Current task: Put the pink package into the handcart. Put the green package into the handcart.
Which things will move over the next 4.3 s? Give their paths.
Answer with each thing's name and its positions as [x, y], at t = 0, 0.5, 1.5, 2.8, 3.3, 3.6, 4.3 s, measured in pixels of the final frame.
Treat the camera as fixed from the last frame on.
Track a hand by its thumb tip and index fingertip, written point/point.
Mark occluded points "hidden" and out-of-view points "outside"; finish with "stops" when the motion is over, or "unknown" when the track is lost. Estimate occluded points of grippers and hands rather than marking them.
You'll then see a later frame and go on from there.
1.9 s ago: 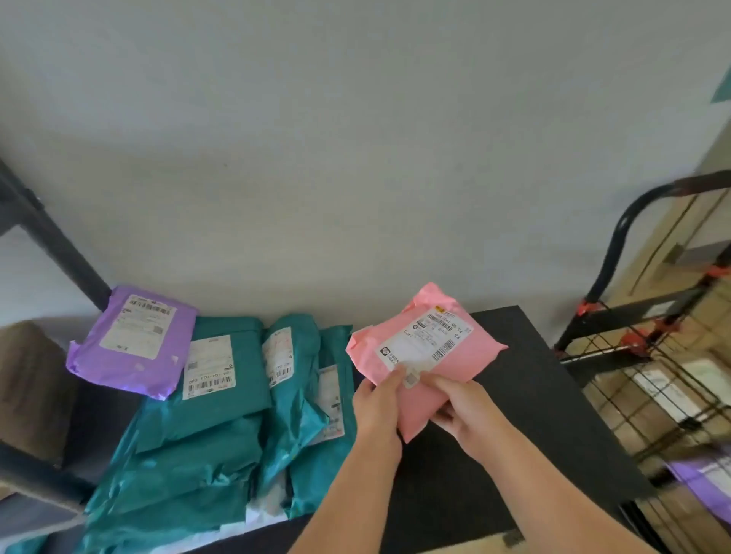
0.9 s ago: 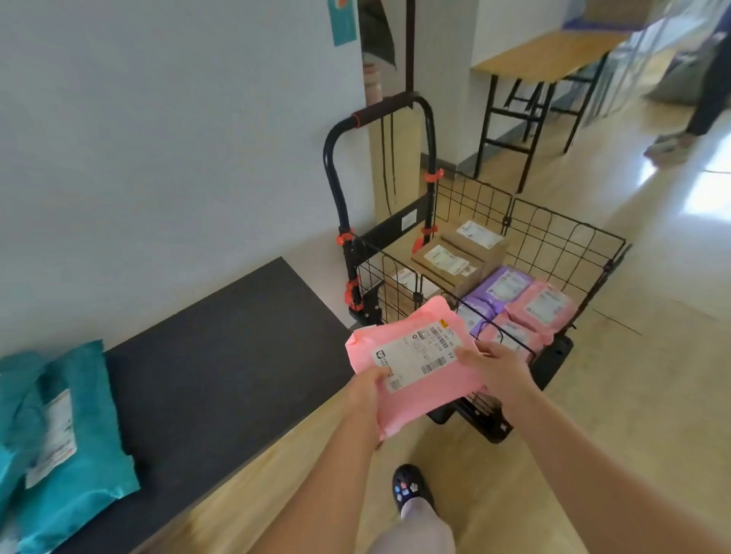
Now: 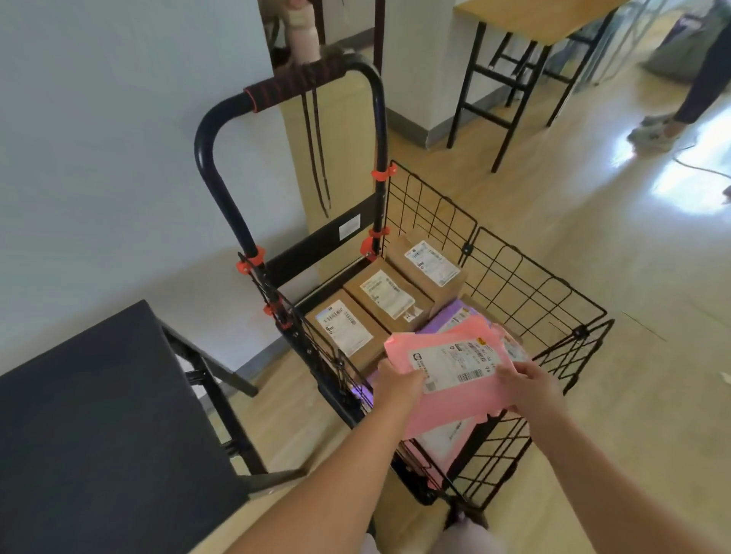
pink package: [450, 371] [423, 356] [400, 380] [352, 439] stops
left hand: [415, 373]/[399, 361] [404, 381]/[391, 372] [403, 396]/[372, 380] outside outside outside outside
right hand: [498, 369]/[499, 366] [466, 342]/[460, 343] [429, 360]/[423, 354] outside outside outside outside

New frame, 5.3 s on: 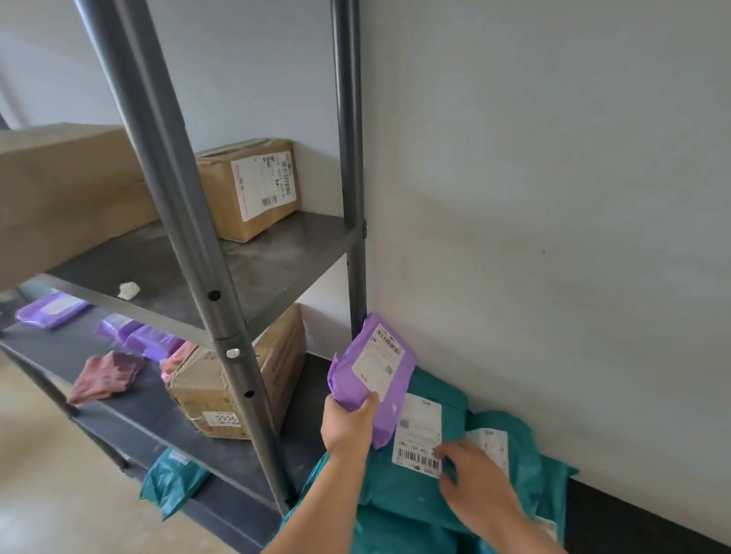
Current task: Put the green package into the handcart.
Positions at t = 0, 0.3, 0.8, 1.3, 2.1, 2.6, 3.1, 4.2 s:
purple package: [373, 375] [377, 376] [479, 421] [677, 553] outside outside hidden hidden
left hand: [374, 395]/[353, 395] [365, 397]/[355, 398] [429, 438]/[427, 420] [611, 552]/[596, 519] outside outside unknown
right hand: [439, 465]/[427, 444] [439, 466]/[429, 444] [562, 443]/[565, 418] outside outside unknown

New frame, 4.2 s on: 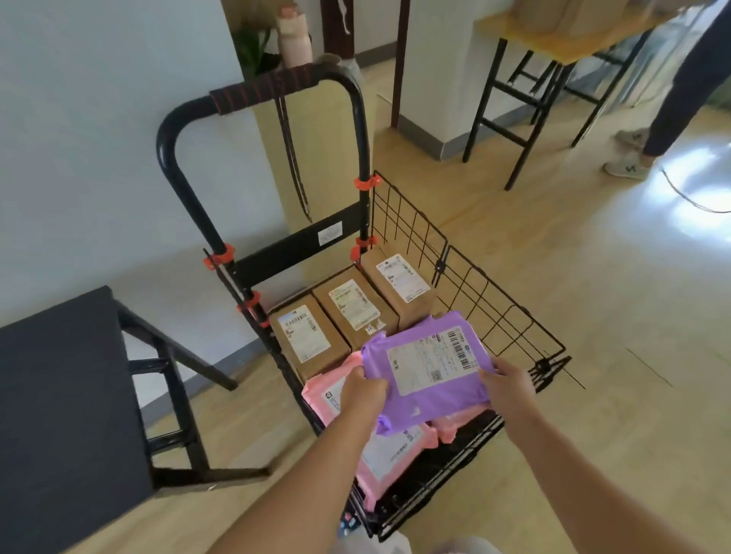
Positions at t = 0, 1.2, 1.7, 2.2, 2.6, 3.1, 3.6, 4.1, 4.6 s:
purple package: [428, 370] [421, 349] [421, 345] [408, 342] [408, 342] [408, 342] [408, 342] hidden hidden
left hand: [380, 387]/[377, 374] [409, 377]/[390, 362] [412, 378]/[403, 373] [383, 398]/[381, 386] [313, 487]/[313, 470] outside outside outside outside
right hand: [486, 378]/[472, 368] [442, 346]/[435, 338] [443, 342]/[435, 339] [428, 361]/[429, 368] [377, 403]/[377, 415] outside outside outside outside

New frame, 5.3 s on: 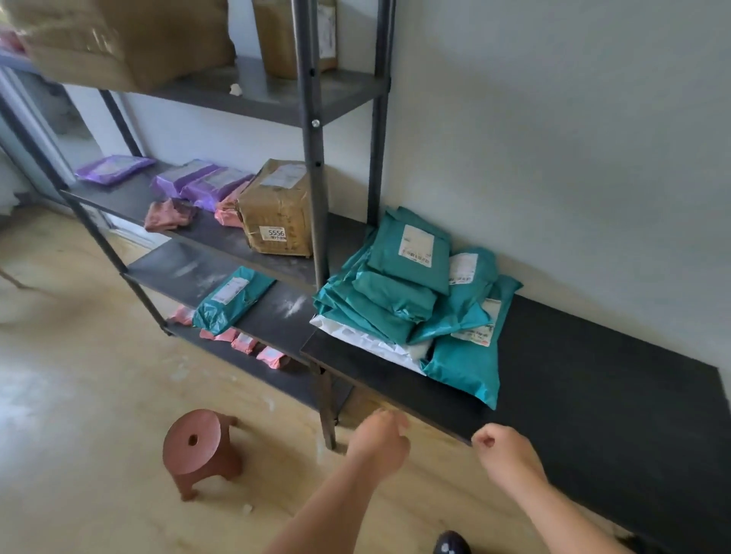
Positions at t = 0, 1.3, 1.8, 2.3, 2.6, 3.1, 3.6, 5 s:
green package with red writing on label: [459, 297] [465, 290] [465, 292] [465, 297] [483, 301] [505, 321] [517, 345] outside
left hand: [395, 434]/[407, 416] [452, 293]/[462, 275] [448, 296]/[456, 274] [446, 294]/[448, 268] [458, 288]/[452, 270] [492, 287]/[468, 289] [512, 331]/[492, 322] outside
right hand: [480, 438]/[469, 442] [456, 274]/[473, 288] [450, 280]/[473, 294] [456, 284]/[482, 295] [484, 281]/[492, 292] [512, 311]/[512, 303] [530, 319]/[519, 317] outside

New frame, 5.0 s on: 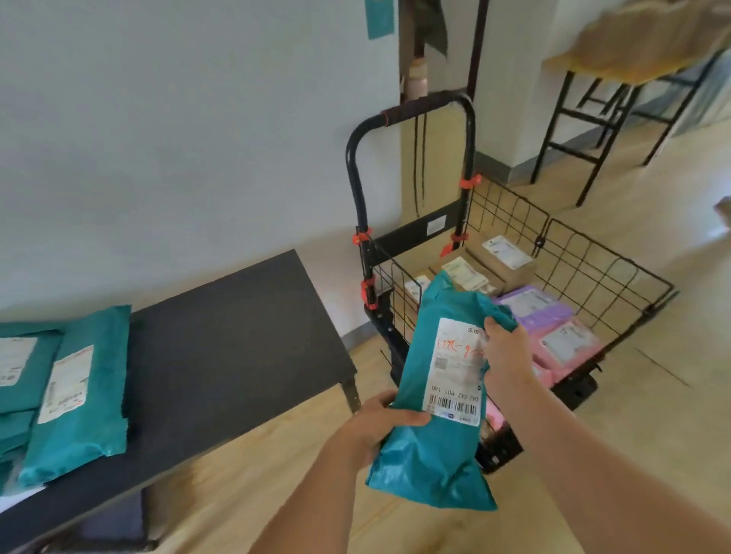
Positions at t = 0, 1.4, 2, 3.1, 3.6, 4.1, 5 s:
green package with red writing on label: [448, 391] [544, 318] [560, 343] [547, 360] [552, 349] [571, 339] hidden
left hand: [436, 430]/[420, 402] [528, 314]/[512, 309] [526, 363]/[496, 363] [543, 384]/[521, 354] [535, 370]/[521, 352] [519, 346]/[499, 329] outside/[374, 518]
right hand: [486, 317]/[485, 317] [574, 295]/[576, 301] [575, 320]/[574, 322] [561, 362]/[538, 353] [555, 340]/[552, 339] [536, 310]/[525, 313] [434, 476]/[426, 479]

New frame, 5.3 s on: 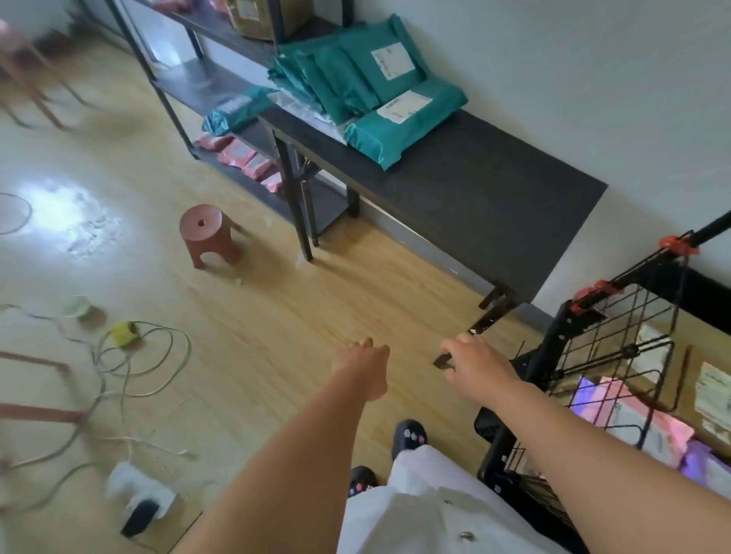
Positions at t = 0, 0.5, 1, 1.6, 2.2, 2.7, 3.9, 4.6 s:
long green package: [405, 118] [405, 118] [405, 118] [405, 118] [406, 122] [403, 127] [450, 195] [458, 262]
left hand: [373, 374]/[383, 349] [335, 287]/[345, 270] [357, 181]/[368, 172] [387, 102]/[385, 91] [391, 107]/[398, 95] [390, 105]/[391, 100] [414, 173]/[409, 181] [413, 230]/[407, 239]
right hand: [449, 360]/[440, 347] [408, 275]/[401, 256] [410, 199]/[409, 190] [411, 151]/[415, 145] [434, 107]/[427, 128] [408, 115]/[416, 133] [463, 185]/[468, 202] [471, 255]/[476, 273]

